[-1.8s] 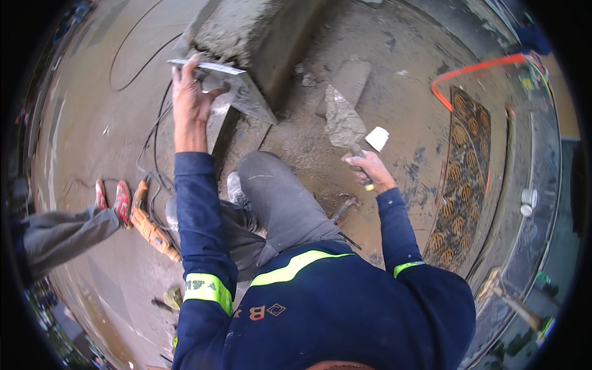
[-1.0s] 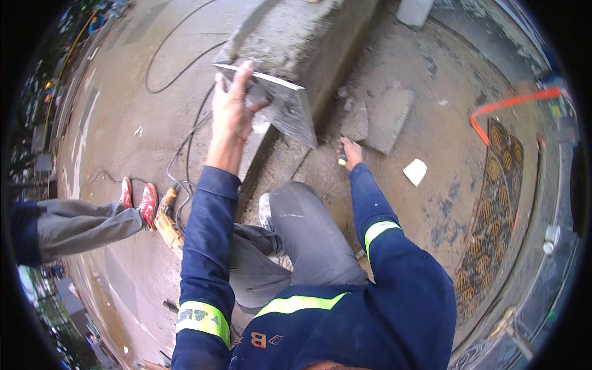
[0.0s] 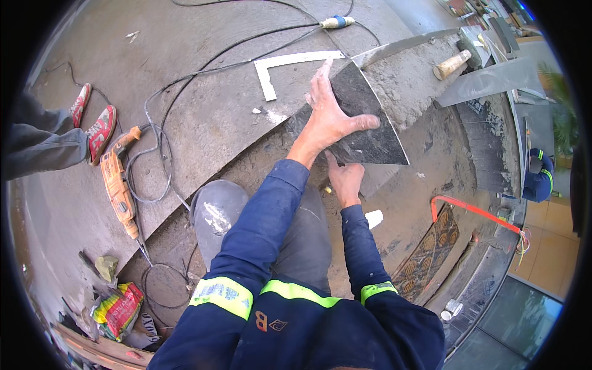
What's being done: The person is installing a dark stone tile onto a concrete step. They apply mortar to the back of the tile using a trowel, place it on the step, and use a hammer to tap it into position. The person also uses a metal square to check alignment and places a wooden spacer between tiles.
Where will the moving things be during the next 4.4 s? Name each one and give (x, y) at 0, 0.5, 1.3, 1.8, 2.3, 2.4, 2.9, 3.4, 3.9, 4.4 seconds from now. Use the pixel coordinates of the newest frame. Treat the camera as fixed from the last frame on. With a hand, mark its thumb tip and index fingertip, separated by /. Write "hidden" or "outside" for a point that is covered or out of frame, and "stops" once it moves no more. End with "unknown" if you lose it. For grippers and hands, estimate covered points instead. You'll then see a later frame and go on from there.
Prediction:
wooden-handled mallet: (457, 62) (457, 62) (457, 62) (491, 122) (339, 213) (321, 209) (284, 167) (288, 156) (286, 163) (297, 160)
left hand: (376, 130)/(323, 62) (342, 158)/(294, 117) (334, 147)/(294, 112) (331, 143)/(294, 112) (368, 166)/(310, 111) (368, 166)/(307, 109) (360, 156)/(303, 101) stops
right hand: (328, 154)/(336, 154) (333, 157)/(340, 156) (465, 82)/(464, 92) (481, 138)/(479, 131) (338, 227)/(344, 223) (315, 212)/(320, 201) (297, 186)/(300, 164) (298, 175)/(302, 149) (305, 182)/(306, 170) (310, 187)/(314, 179)

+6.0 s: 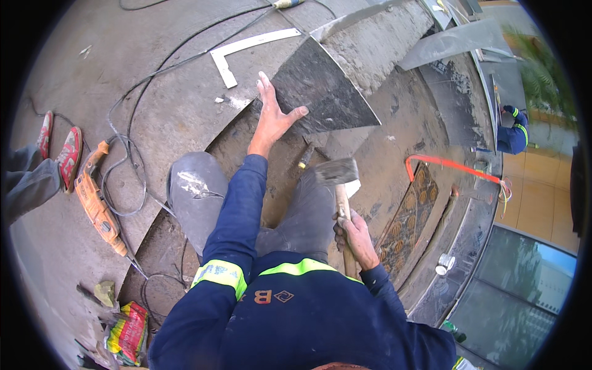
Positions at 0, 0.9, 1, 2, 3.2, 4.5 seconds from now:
wooden-handled mallet: (342, 202) (344, 195) (346, 195) (343, 181) (258, 128) (261, 150)
dark stone tile: (316, 92) (324, 105) (325, 105) (323, 101) (320, 96) (291, 88)
left hand: (309, 111)/(261, 75) (317, 123)/(270, 77) (317, 122)/(270, 77) (318, 117)/(278, 73) (326, 132)/(270, 75) (311, 120)/(258, 74)
right hand: (340, 214)/(339, 219) (346, 198)/(344, 207) (348, 197)/(345, 206) (355, 188)/(347, 194) (268, 152)/(270, 136) (273, 165)/(273, 159)

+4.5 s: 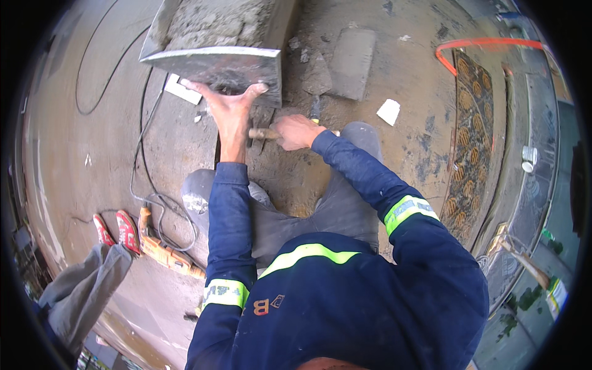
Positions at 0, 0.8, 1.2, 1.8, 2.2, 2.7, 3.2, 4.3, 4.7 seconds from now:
wooden-handled mallet: (262, 134) (399, 120) (395, 144) (397, 135) stops
dark stone tile: (227, 74) (225, 78) (223, 73) (232, 74) (229, 71) (229, 70) (219, 72) (239, 47) (227, 68)
small flat brown wooden shim: hidden hidden hidden hidden (263, 116) (278, 120) (280, 117) (288, 101) (193, 76)
left hand: (265, 87)/(196, 85) (252, 88)/(188, 83) (258, 89)/(192, 84) (266, 89)/(185, 81) (268, 89)/(194, 85) (265, 86)/(193, 84) (255, 85)/(191, 74) (290, 63)/(199, 67) (286, 56)/(198, 61)
right hand: (283, 140)/(282, 133) (392, 129)/(397, 128) (402, 116)/(405, 117) (264, 131)/(279, 125) (253, 128)/(276, 123) (271, 134)/(291, 125) (269, 127)/(290, 127) (273, 90)/(278, 90) (173, 69)/(177, 61)

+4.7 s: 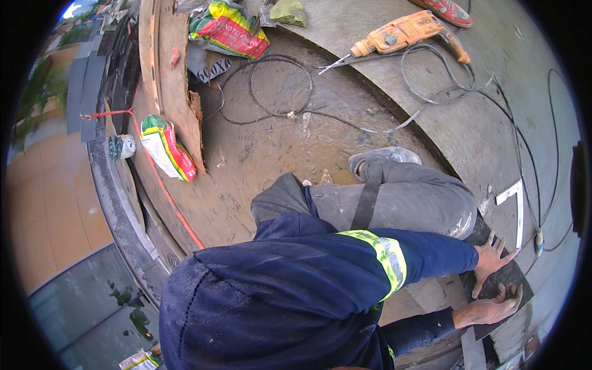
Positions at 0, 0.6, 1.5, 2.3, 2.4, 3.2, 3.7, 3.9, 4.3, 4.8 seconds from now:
dark stone tile: (495, 282) (499, 284) (478, 256) (476, 253) (478, 255) (487, 269) (477, 259) (479, 263) (479, 263) (492, 270)
small flat brown wooden shim: (508, 292) (519, 274) hidden hidden hidden (525, 273) hidden hidden hidden hidden
small dark wooden shim: hidden hidden hidden (247, 67) (248, 68) (379, 75) (410, 135) hidden hidden hidden
left hand: (469, 298)/(514, 248) (473, 294)/(517, 246) (256, 86)/(254, 85) (253, 67)/(242, 67) (253, 67)/(243, 68) (374, 70)/(389, 67) (399, 133)/(411, 135) (325, 91)/(330, 94) (234, 87)/(233, 86) (221, 82)/(217, 90)
right hand: (515, 306)/(519, 288) (522, 282)/(524, 267) (522, 276)/(526, 277) (525, 294)/(530, 299) (526, 296)/(530, 301) (521, 272)/(528, 268) (520, 279)/(530, 273) (523, 283)/(533, 279) (530, 273)/(537, 277) (534, 293)/(543, 294)

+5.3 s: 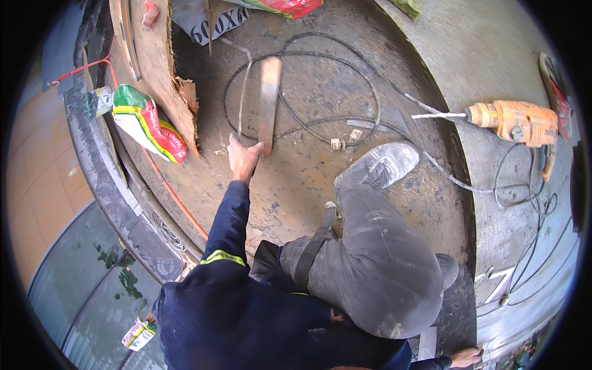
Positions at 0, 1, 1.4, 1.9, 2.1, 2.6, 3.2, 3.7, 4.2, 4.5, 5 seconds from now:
dark stone tile: (457, 319) (453, 329) (451, 329) (449, 332) (450, 333) (452, 349) (450, 352) (449, 348) (449, 348) (448, 348) (444, 344)
long flat wooden strip: (268, 105) (466, 255) (439, 252) (442, 247) (445, 250) (444, 247) (445, 246) (444, 256) stops
small flat brown wooden shim: hidden hidden hidden hidden hidden (443, 365) (427, 369) (438, 325) (443, 280) (436, 250) (445, 256)
left hand: (259, 140)/(238, 134) (462, 230)/(482, 249) (435, 242)/(446, 251) (441, 239)/(447, 247) (445, 245)/(451, 252) (442, 243)/(447, 248) (439, 242)/(447, 251) (446, 263)/(460, 258) (467, 297)/(478, 281) (460, 360)/(491, 362) (434, 364)/outside
right hand: (480, 349)/(485, 349) (481, 337)/(479, 337) (477, 343)/(478, 340) (466, 344)/(466, 344) (469, 343)/(468, 343) (449, 355)/(446, 359) (438, 367)/(433, 369) (425, 336)/(425, 333) (442, 284)/(441, 276) (434, 255)/(433, 250) (442, 254)/(440, 258)

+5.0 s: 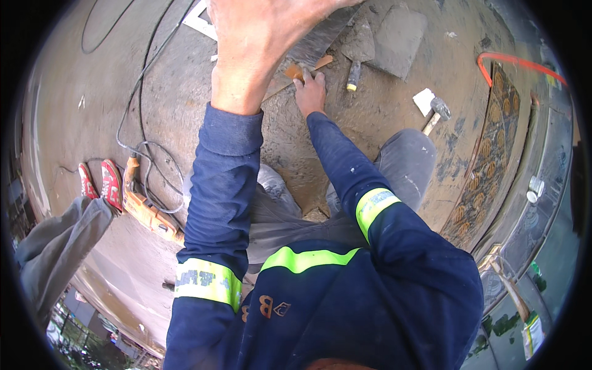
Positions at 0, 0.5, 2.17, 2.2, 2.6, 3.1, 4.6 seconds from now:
dark stone tile: (310, 32) (320, 36) outside outside outside hidden hidden
small flat brown wooden shim: (294, 71) (291, 69) (300, 74) (300, 73) (298, 73) (300, 72) (307, 75)
right hand: (295, 81)/(304, 69) (292, 80)/(299, 68) (301, 77)/(316, 79) (301, 77)/(316, 82) (305, 75)/(309, 78) (305, 76)/(313, 79) (312, 71)/(321, 75)

